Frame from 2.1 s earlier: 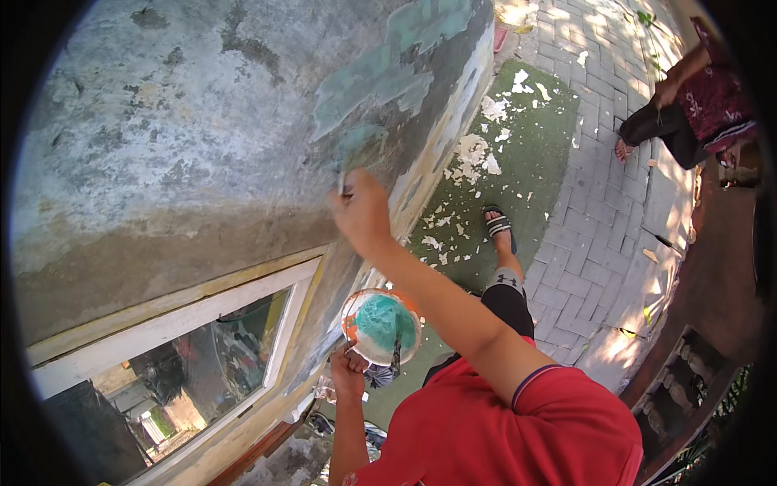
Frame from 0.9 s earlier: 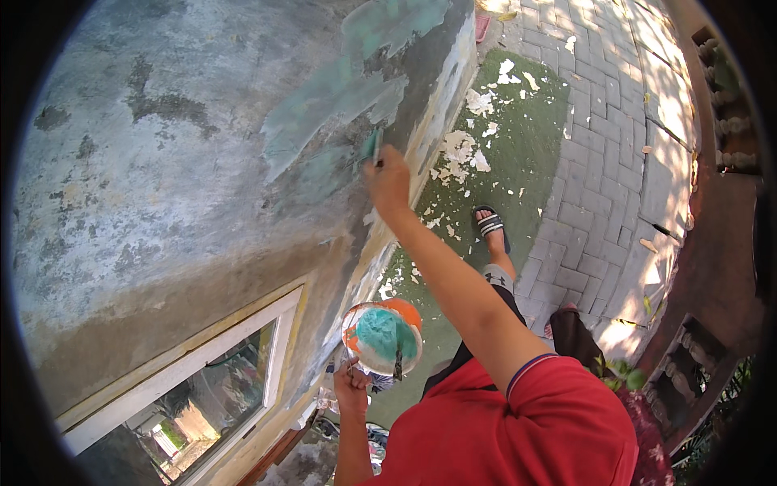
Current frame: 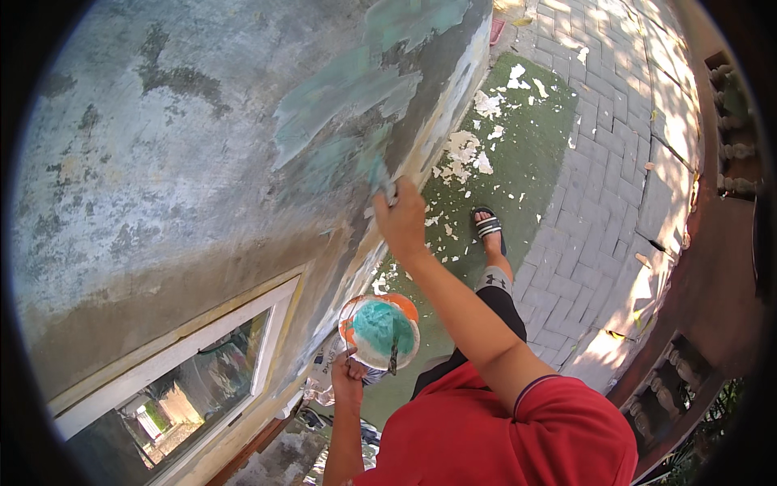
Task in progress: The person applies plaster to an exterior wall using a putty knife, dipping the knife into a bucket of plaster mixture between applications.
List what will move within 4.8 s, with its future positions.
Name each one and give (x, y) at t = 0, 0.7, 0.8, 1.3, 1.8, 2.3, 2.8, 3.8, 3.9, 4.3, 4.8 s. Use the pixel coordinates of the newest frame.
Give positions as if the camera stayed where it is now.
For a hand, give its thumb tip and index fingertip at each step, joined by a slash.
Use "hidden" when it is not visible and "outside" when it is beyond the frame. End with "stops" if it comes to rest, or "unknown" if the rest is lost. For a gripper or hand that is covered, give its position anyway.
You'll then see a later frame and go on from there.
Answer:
flat putty knife: (382, 180) (414, 143) (390, 134) (415, 143) (409, 157) (305, 218) (389, 148) (371, 158) (386, 152) (290, 200) (387, 146)
left hand: (341, 354)/(355, 351) (342, 357)/(354, 354) (341, 357)/(353, 354) (344, 358)/(356, 354) (348, 363)/(359, 358) (352, 365)/(361, 359) stops
right hand: (380, 192)/(393, 193) (412, 150)/(420, 153) (385, 144)/(395, 148) (409, 148)/(418, 149) (401, 164)/(413, 169) (312, 232)/(331, 226) (377, 163)/(388, 159) (365, 181)/(379, 172) (378, 167)/(392, 160) (296, 219)/(309, 205) (375, 162)/(385, 159)

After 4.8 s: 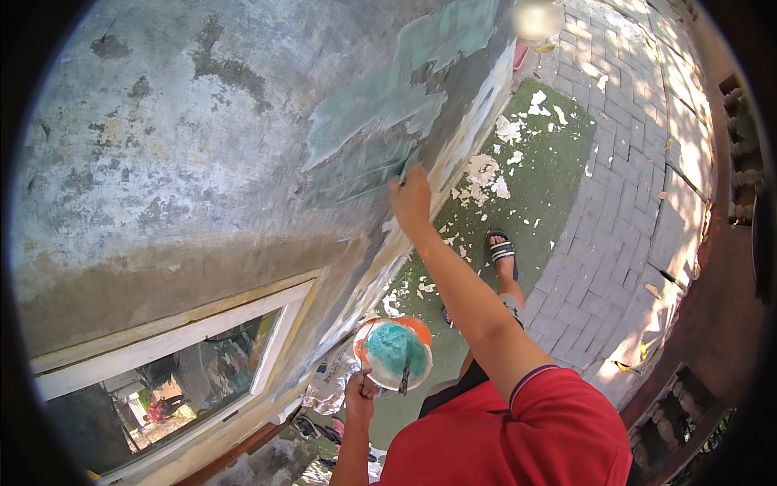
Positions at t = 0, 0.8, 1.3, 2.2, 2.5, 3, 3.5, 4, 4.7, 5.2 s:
white and orange plaster bucket: (393, 352) (395, 356) (398, 356) (398, 352) (399, 350) (397, 353) (392, 365) (397, 359) (411, 337) (403, 344)
flat putty knife: (407, 165) (430, 184) (361, 226) (432, 170) (398, 163) (429, 179) (292, 233) (448, 172) (440, 147) (393, 164)
left hand: (359, 377)/(369, 373) (362, 377)/(371, 373) (366, 378)/(375, 373) (369, 373)/(378, 369) (367, 373)/(376, 368) (367, 375)/(376, 371) (365, 382)/(374, 377) (369, 379)/(378, 375) (380, 364)/(388, 359) (378, 364)/(384, 358)
right hand: (394, 181)/(404, 178) (425, 189)/(432, 192) (366, 241)/(378, 235) (428, 177)/(437, 179) (390, 174)/(401, 171) (422, 183)/(431, 184) (292, 254)/(302, 241) (447, 175)/(454, 175) (434, 156)/(437, 160) (383, 176)/(391, 167)

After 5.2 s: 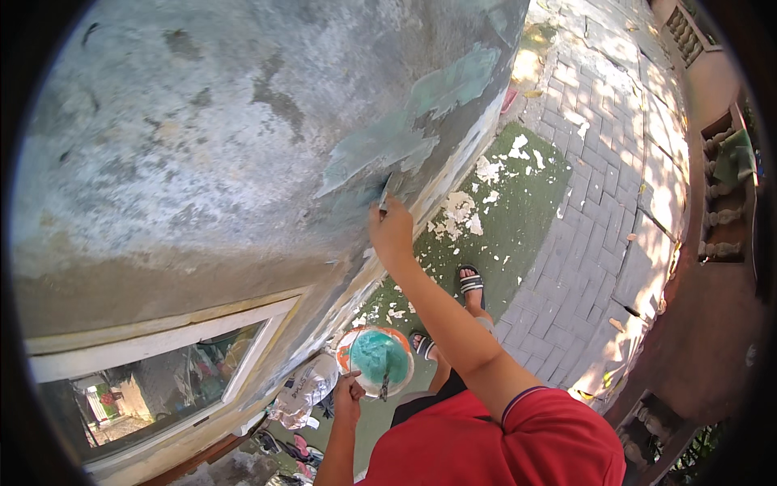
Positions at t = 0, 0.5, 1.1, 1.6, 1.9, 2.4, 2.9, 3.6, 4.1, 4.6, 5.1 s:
white and orange plaster bucket: (376, 361) (362, 377) (378, 401) (458, 407) (502, 389) (524, 354) (493, 321) (472, 314) (519, 285) (571, 263) (569, 271)
flat putty knife: (385, 194) (338, 280) (467, 321) (572, 302) (590, 297) (592, 300) (542, 290) (542, 229) (530, 251) hidden hidden
left hand: (352, 378)/(357, 374) (348, 377)/(351, 374) (357, 401)/(361, 397) (422, 408)/(426, 406) (475, 389)/(474, 381) (514, 348)/(511, 334) (497, 318)/(494, 311) (454, 300)/(456, 304) (473, 259)/(488, 257) (544, 214)/(550, 220) (557, 210)/(562, 222)
right hand: (375, 205)/(383, 197) (355, 291)/(350, 274) (477, 322)/(472, 315) (582, 306)/(576, 299) (603, 303)/(596, 295) (605, 304)/(598, 301) (553, 291)/(548, 288) (556, 226)/(548, 226) (544, 255)/(532, 248) (499, 247)/(495, 243) (494, 253)/(487, 246)

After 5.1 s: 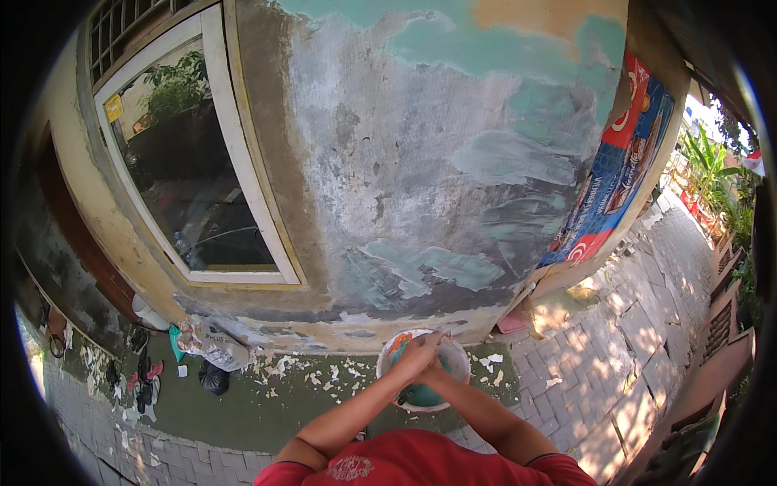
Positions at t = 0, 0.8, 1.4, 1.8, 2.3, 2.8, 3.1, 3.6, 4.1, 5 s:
white and orange plaster bucket: (422, 371) (412, 370) (409, 362) (406, 367) (397, 359) (395, 370) (406, 383) (397, 386) (359, 372) (314, 364)
flat putty knife: hidden hidden hidden (418, 355) (427, 350) (408, 361) (392, 363) (367, 364) (344, 364) (319, 366)
left hand: (436, 330)/(439, 346) (425, 330)/(428, 344) (416, 323)/(422, 335) (410, 326)/(417, 338) (384, 314)/(402, 330) (382, 331)/(400, 346) (390, 350)/(406, 363) (391, 355)/(407, 369) (348, 340)/(364, 352) (302, 342)/(307, 346)
right hand: (402, 365)/(403, 361) (392, 366)/(393, 360) (406, 356)/(411, 357) (416, 354)/(419, 352) (434, 343)/(430, 343) (415, 365)/(418, 363) (388, 392)/(391, 393) (381, 394)/(384, 394) (359, 370)/(364, 369) (325, 365)/(332, 366)

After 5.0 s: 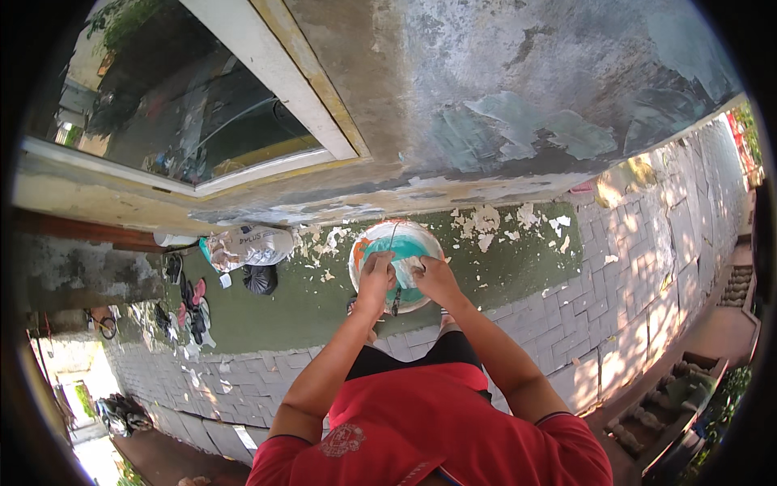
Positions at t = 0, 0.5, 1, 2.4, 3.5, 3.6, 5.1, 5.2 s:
white and orange plaster bucket: (396, 266) (377, 257) (390, 249) (400, 258) stops
flat putty knife: (407, 271) (400, 271) (401, 254) (400, 261) (400, 256) (397, 255) (415, 229) (412, 218)
left hand: (387, 252)/(393, 255) (383, 259)/(382, 258) (387, 254)/(388, 250) (375, 254)/(376, 252) (287, 204)/(284, 195) (284, 202)/(281, 194) (290, 181)/(279, 177) (291, 182)/(278, 177)
right hand: (414, 269)/(422, 267) (408, 272)/(414, 274) (406, 254)/(408, 256) (403, 258)/(405, 257) (401, 255)/(403, 254) (399, 256)/(402, 254) (423, 235)/(421, 228) (422, 222)/(422, 213)

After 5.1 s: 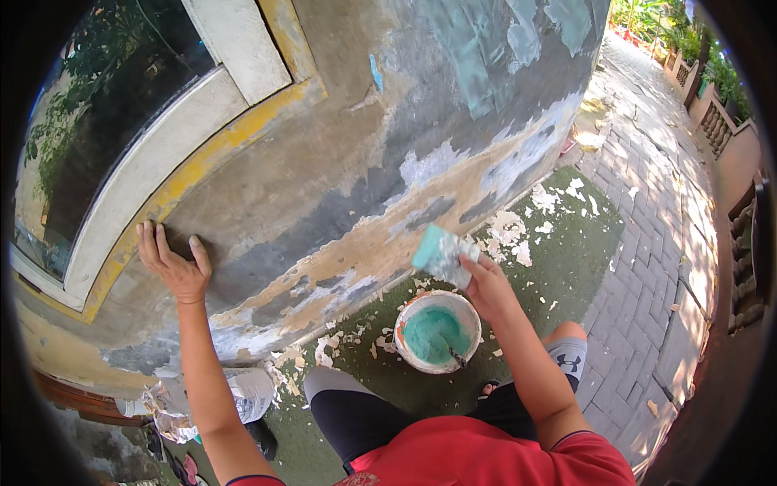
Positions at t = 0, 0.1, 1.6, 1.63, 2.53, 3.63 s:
flat putty knife: (444, 255) (436, 226) (368, 99) (375, 94) (424, 109) (433, 31)
right hand: (464, 256)/(453, 249) (457, 219)/(447, 211) (347, 119)/(391, 87) (357, 115)/(401, 84) (430, 109)/(419, 113) (401, 41)/(434, 41)

